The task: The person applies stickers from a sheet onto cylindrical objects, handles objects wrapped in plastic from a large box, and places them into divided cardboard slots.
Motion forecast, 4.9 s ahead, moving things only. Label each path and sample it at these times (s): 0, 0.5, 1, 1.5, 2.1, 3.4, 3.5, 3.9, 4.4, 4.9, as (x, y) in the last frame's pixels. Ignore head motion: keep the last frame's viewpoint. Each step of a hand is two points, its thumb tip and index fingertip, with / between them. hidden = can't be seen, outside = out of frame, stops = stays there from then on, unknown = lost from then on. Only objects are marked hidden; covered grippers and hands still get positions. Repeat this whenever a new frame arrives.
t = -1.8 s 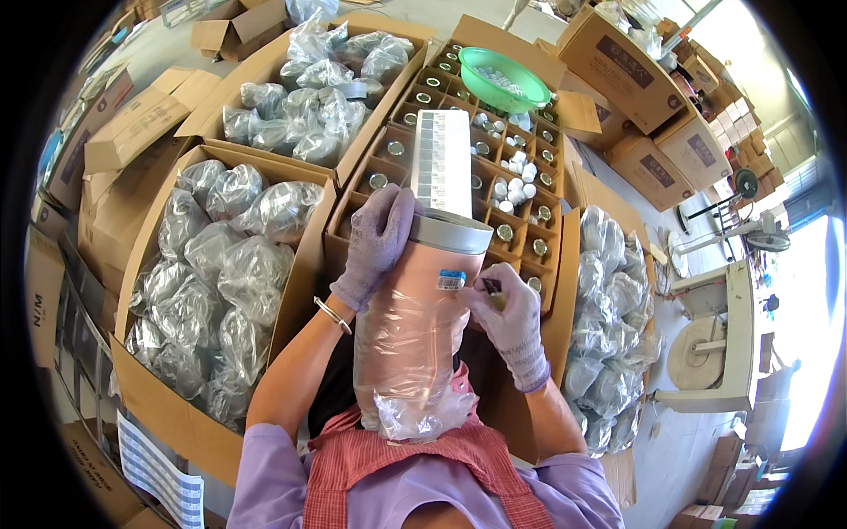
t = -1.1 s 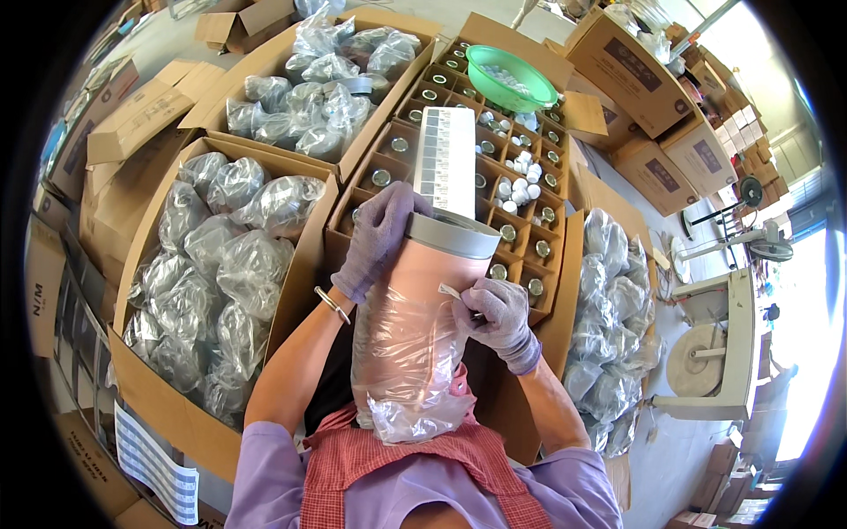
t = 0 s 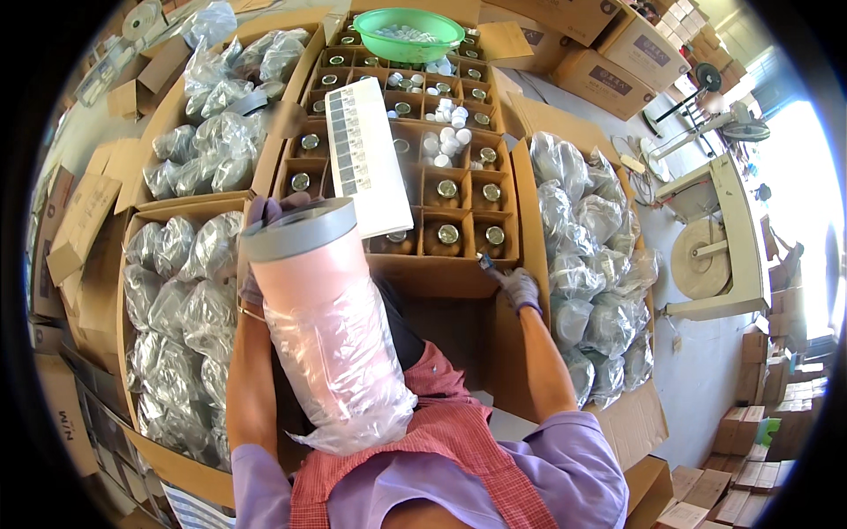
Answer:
pink tumbler with grey lid: (331, 315) (298, 300) (298, 300) (298, 300) (298, 300) (350, 305) (352, 303) (352, 304) (355, 304) (344, 317)
clear plastic bag: (344, 368) (357, 360) (357, 360) (357, 360) (357, 360) (362, 354) (363, 351) (365, 353) (367, 353) (353, 368)
white sticker sheet: (367, 159) (362, 153) (360, 154) (337, 161) (344, 160) (337, 148) stops
small dark scraper blade: (488, 268) hidden hidden hidden hidden (377, 248) (376, 248) hidden hidden hidden
grey and white barcode label: (372, 193) (359, 161) (346, 143) (346, 138) (340, 135) (191, 381) (196, 367) (243, 328) (279, 324) (284, 335)
left hand: (288, 207)/(305, 200) (277, 179)/(298, 181) (343, 183)/(350, 186) (344, 196)/(351, 192) (336, 182)/(348, 182) (310, 253)/(295, 186) (316, 253)/(296, 186) (314, 264)/(279, 182) (300, 265)/(284, 192) (297, 198)/(307, 194)
right hand: (490, 272)/(507, 287) (387, 189)/(404, 170) (390, 189)/(392, 188) (368, 196)/(371, 178) (366, 195)/(367, 181) (353, 251)/(363, 246) (353, 251)/(373, 232) (348, 249)/(383, 164) (360, 250)/(377, 187) (385, 218)/(401, 188)

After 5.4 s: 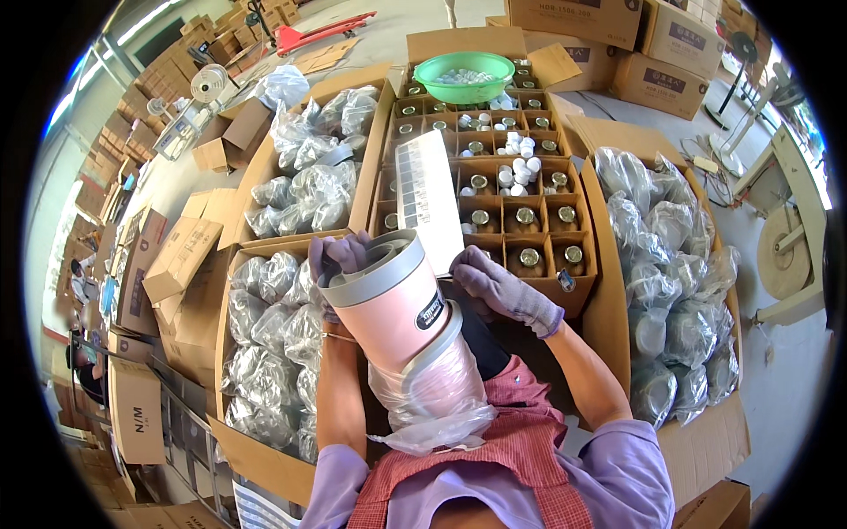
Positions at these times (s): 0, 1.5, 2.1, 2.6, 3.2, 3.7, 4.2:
pink tumbler with grey lid: (408, 331) (400, 336) (419, 331) (420, 329) (464, 299) (356, 210) (284, 124)
clear plastic bag: (430, 394) (423, 395) (435, 394) (433, 386) (461, 315) (349, 218) (282, 123)
black logo sticker: (430, 312) (547, 260) hidden hidden hidden hidden hidden
left hand: (331, 241)/(345, 251) (305, 249)/(327, 260) (390, 361)/(359, 320) (372, 360)/(363, 356) (351, 309)/(342, 269) (280, 274)/(287, 265) (276, 135)/(276, 133)
right hand: (459, 272)/(456, 280) (567, 262)/(561, 278) (508, 258)/(513, 233) (408, 262)/(415, 239) (484, 219)/(506, 210) (447, 163)/(439, 166) (370, 109)/(361, 105)

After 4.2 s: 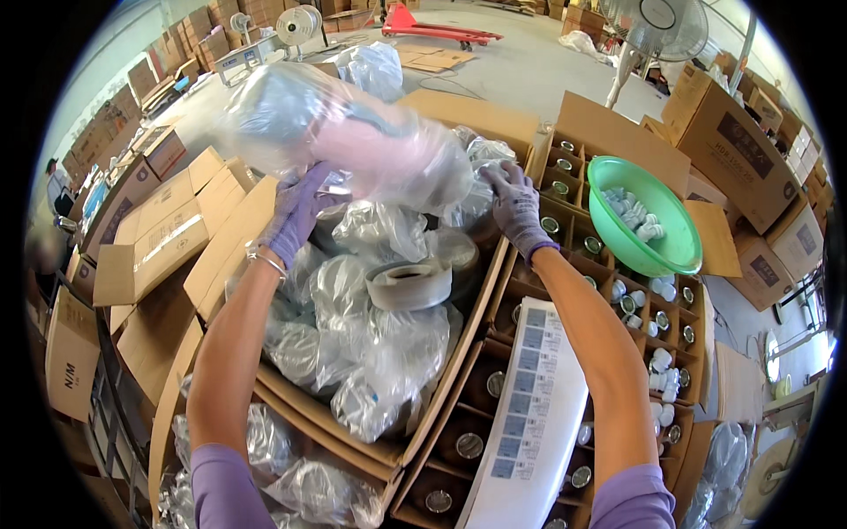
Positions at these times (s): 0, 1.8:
pink tumbler with grey lid: (351, 136) (401, 237)
clear plastic bag: (347, 139) (401, 233)
left hand: (326, 166)/(328, 158) (409, 181)/(406, 181)
right hand: (498, 190)/(488, 176) (471, 266)/(459, 257)

